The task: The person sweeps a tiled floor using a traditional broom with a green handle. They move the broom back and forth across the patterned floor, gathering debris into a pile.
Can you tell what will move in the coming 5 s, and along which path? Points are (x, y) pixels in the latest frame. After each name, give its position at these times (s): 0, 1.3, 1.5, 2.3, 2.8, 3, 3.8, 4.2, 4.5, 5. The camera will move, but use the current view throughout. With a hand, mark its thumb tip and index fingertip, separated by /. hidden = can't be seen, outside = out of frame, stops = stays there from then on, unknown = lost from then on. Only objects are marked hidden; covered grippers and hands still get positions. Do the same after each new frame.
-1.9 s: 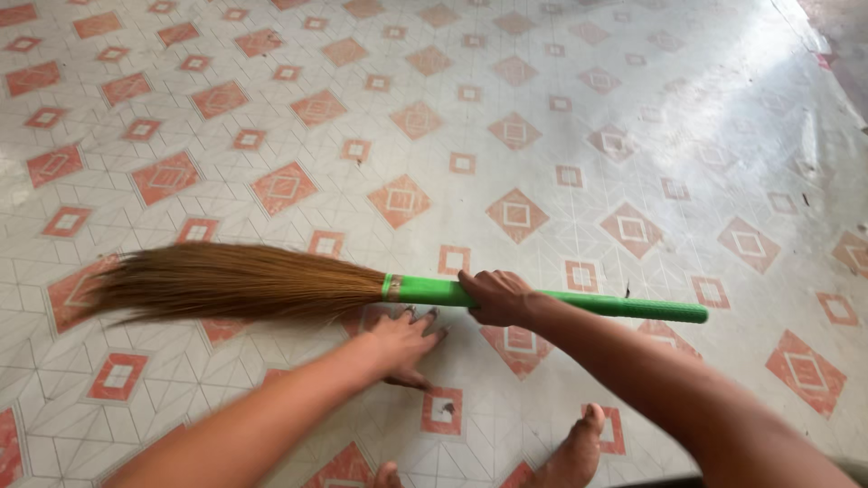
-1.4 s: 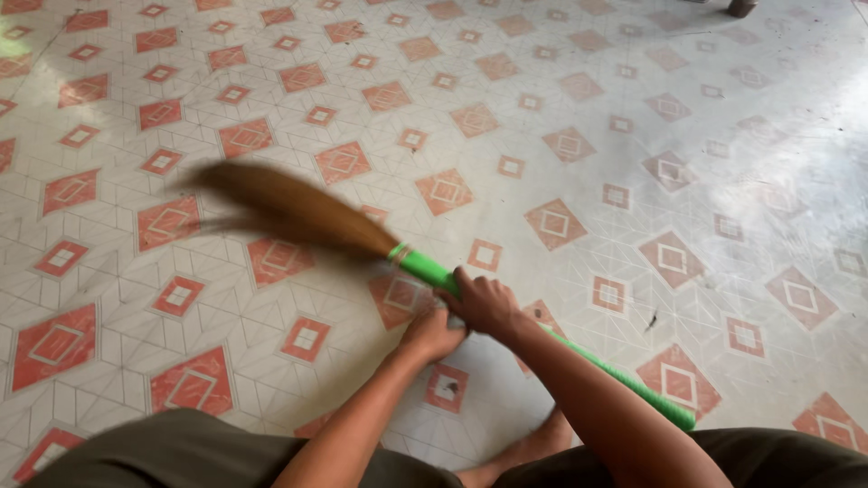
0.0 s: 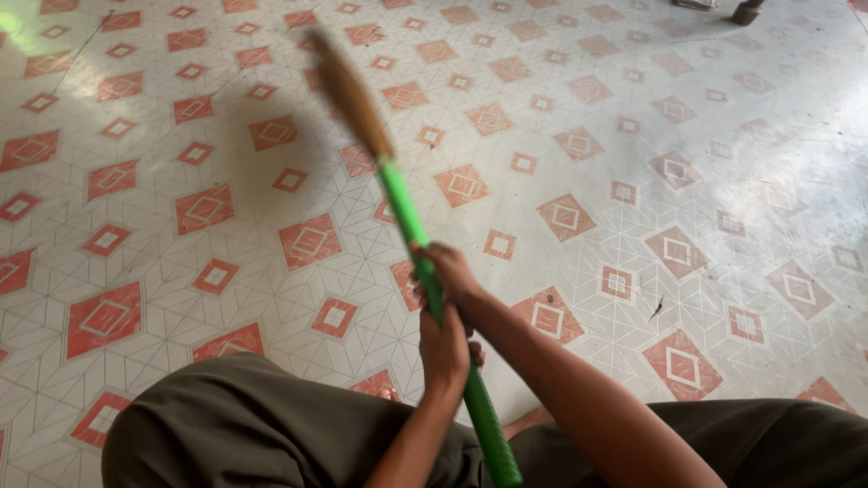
grass broom with green handle: (391, 176) (469, 160) (520, 181) (413, 176) (450, 214) (344, 250) (455, 166) (318, 235) (337, 223) (423, 170)
left hand: (448, 299)/(454, 311) (483, 289)/(481, 286) (492, 285)/(503, 306) (457, 295)/(454, 291) (460, 310)/(475, 324) (432, 345)/(433, 337) (469, 256)/(478, 284) (410, 294)/(418, 309) (423, 294)/(423, 308) (448, 251)/(456, 273)
right hand: (417, 246)/(418, 257) (477, 264)/(489, 236) (497, 260)/(514, 243) (445, 273)/(452, 241) (456, 285)/(468, 261) (408, 325)/(405, 288) (475, 254)/(475, 239) (438, 323)/(434, 344) (440, 324)/(444, 354) (459, 269)/(447, 300)

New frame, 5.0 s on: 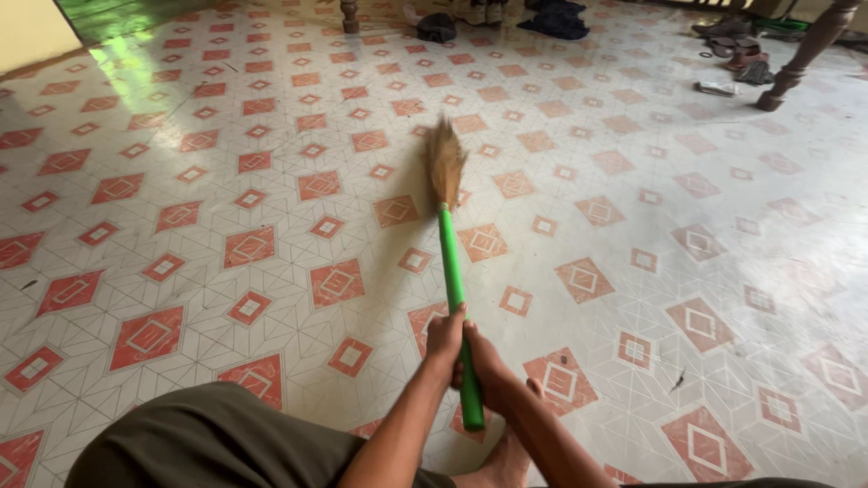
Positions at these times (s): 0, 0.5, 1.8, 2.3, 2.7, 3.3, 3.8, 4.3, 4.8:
grass broom with green handle: (446, 222) (325, 232) (271, 245) (302, 228) (277, 261) (149, 341) (195, 288) (257, 294) (154, 340)
left hand: (462, 302)/(468, 324) (394, 290)/(405, 312) (356, 315)/(369, 324) (357, 309)/(371, 319) (352, 338)/(356, 340) (283, 391)/(283, 393) (297, 380)/(305, 376) (320, 381)/(334, 382) (292, 412)/(277, 408)
right hand: (470, 321)/(454, 351) (411, 299)/(410, 333) (376, 323)/(373, 352) (373, 324)/(368, 357) (370, 348)/(369, 382) (307, 386)/(298, 415) (325, 386)/(324, 417) (338, 385)/(336, 414) (324, 409)/(319, 432)

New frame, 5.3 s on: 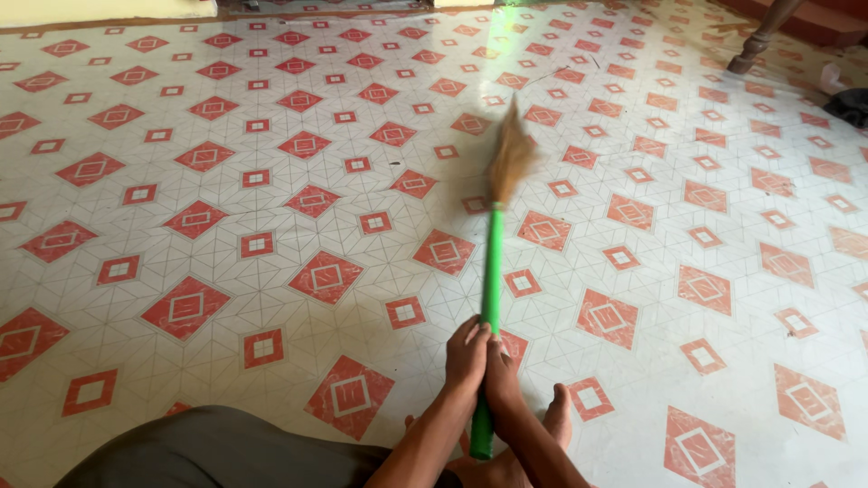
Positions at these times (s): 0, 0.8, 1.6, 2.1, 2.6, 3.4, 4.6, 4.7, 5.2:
grass broom with green handle: (496, 221) (449, 178) (371, 236) (421, 225) (290, 257) (262, 218) (240, 295) (260, 291) (309, 215)
left hand: (487, 322)/(494, 316) (468, 317)/(459, 305) (438, 344)/(430, 338) (445, 332)/(444, 325) (347, 355)/(361, 348) (328, 312)/(355, 310) (222, 422)/(255, 331) (221, 421)/(256, 332) (162, 406)/(199, 341)
right hand: (495, 340)/(480, 354) (484, 337)/(470, 353) (459, 356)/(446, 373) (459, 342)/(453, 370) (368, 355)/(369, 367) (330, 281)/(350, 265) (318, 285)/(318, 270) (332, 275)/(334, 263) (375, 257)/(383, 246)

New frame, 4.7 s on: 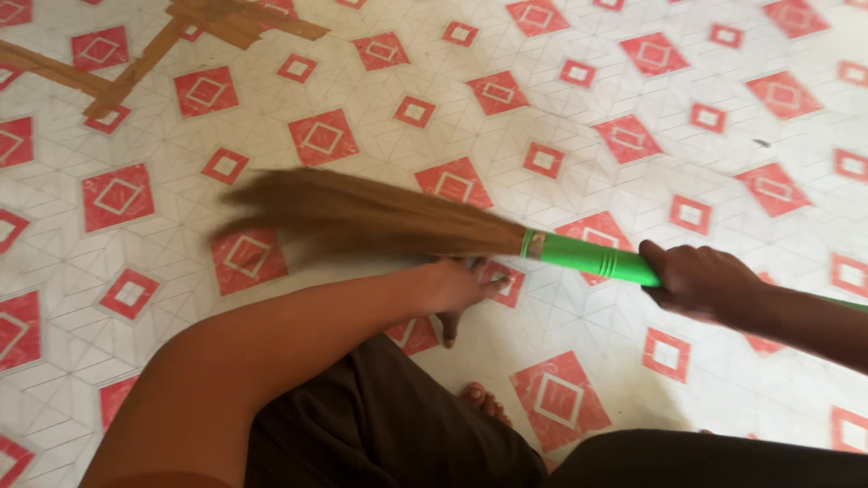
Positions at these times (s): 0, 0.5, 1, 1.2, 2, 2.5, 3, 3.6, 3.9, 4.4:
grass broom with green handle: (547, 247) (662, 195) (603, 263) (695, 269) (768, 358) outside (819, 419) outside outside outside
left hand: (443, 347)/(509, 279) (411, 303)/(462, 258) (427, 314)/(455, 266) (429, 315)/(458, 266) (527, 368)/(601, 339) (574, 350)/(615, 330) (571, 371)/(641, 362) (625, 377)/(679, 364) (673, 396)/(736, 383) (632, 367)/(666, 350)
right hand: (647, 286)/(655, 271) (721, 301)/(736, 291) (691, 347)/(695, 333) (763, 371)/(775, 363) outside outside outside outside outside outside

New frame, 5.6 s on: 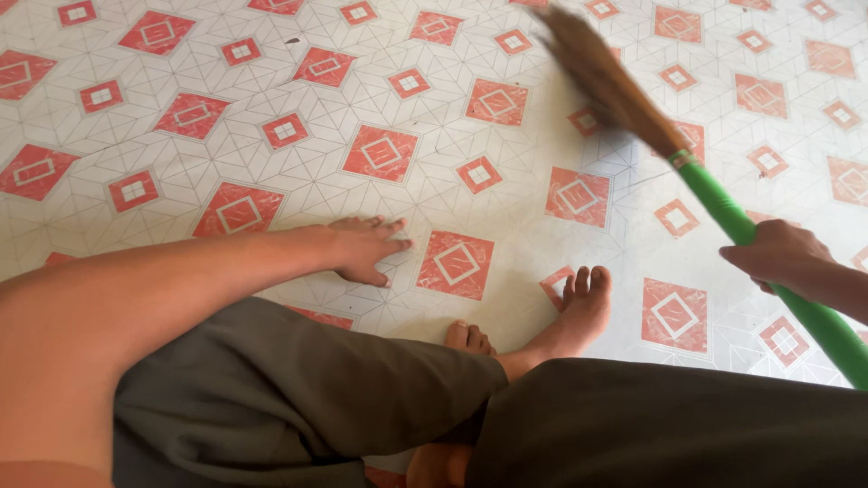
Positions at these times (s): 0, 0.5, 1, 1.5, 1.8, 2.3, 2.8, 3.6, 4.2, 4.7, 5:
grass broom with green handle: (690, 171) (519, 157) (538, 177) (568, 93) (479, 185) (659, 184) (725, 137) (827, 220) (753, 147) (729, 211) outside
left hand: (383, 287)/(410, 242) (353, 313)/(381, 269) (340, 313)/(363, 270) (296, 337)/(317, 289) (341, 314)/(366, 272) (407, 270)/(430, 240) (463, 236)/(481, 205) (522, 222)/(534, 205) (541, 226)/(551, 208) (586, 223)/(595, 206) (614, 206)/(620, 188)
right hand: (720, 256)/(747, 264) (584, 225)/(616, 219) (586, 232)/(617, 236) (592, 160)/(619, 194) (555, 232)/(583, 218) (697, 239)/(722, 258) (760, 203)/(789, 229) (831, 287)/(851, 313) (810, 226)/(835, 239) (789, 272)/(814, 283) outside

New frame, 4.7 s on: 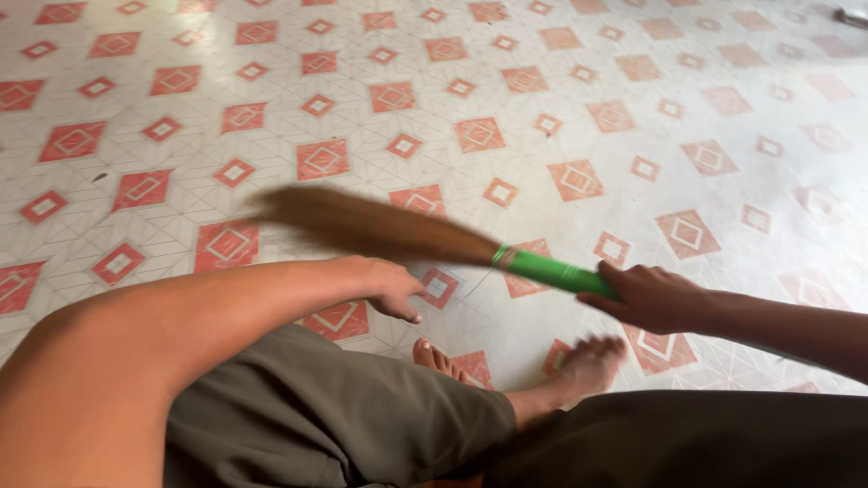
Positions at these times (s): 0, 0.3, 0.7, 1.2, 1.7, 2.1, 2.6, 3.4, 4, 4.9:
grass broom with green handle: (517, 262) (628, 245) (682, 223) (574, 230) (607, 268) (733, 282) outside (746, 293) outside outside
left hand: (416, 324)/(420, 294) (436, 286)/(435, 260) (432, 311)/(441, 285) (439, 308)/(446, 281) (480, 295)/(476, 273) (522, 296)/(529, 269) (516, 302)/(523, 276) (617, 282)/(614, 265) (625, 245)/(632, 236) (687, 291)/(694, 283)
right hand: (582, 300)/(605, 292) (667, 297)/(694, 317) (698, 275)/(714, 321) (641, 292)/(666, 289) (665, 329)/(701, 338) (776, 349)/(810, 377) outside (814, 357)/(854, 372) outside outside

